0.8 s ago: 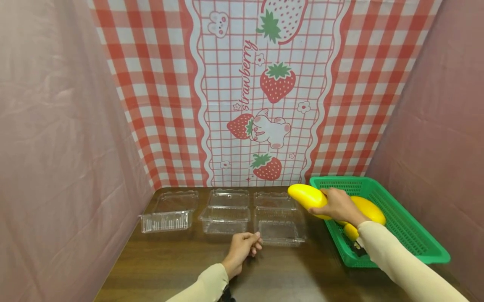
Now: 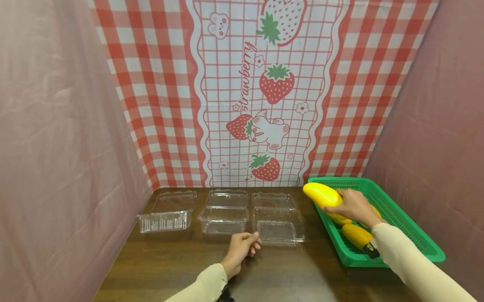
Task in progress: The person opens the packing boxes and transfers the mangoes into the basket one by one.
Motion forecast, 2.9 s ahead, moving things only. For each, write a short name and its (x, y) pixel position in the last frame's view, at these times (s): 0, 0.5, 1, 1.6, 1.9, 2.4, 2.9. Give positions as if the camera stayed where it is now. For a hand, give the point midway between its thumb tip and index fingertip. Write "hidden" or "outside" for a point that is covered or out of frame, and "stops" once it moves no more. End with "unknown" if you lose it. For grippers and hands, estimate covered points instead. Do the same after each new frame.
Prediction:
large yellow mango: (325, 198) (337, 201) (349, 203) (364, 210) (369, 215) (378, 222) (384, 232)
right hand: (331, 205) (342, 208) (355, 213) (371, 217) (379, 221) (386, 226) (390, 235)

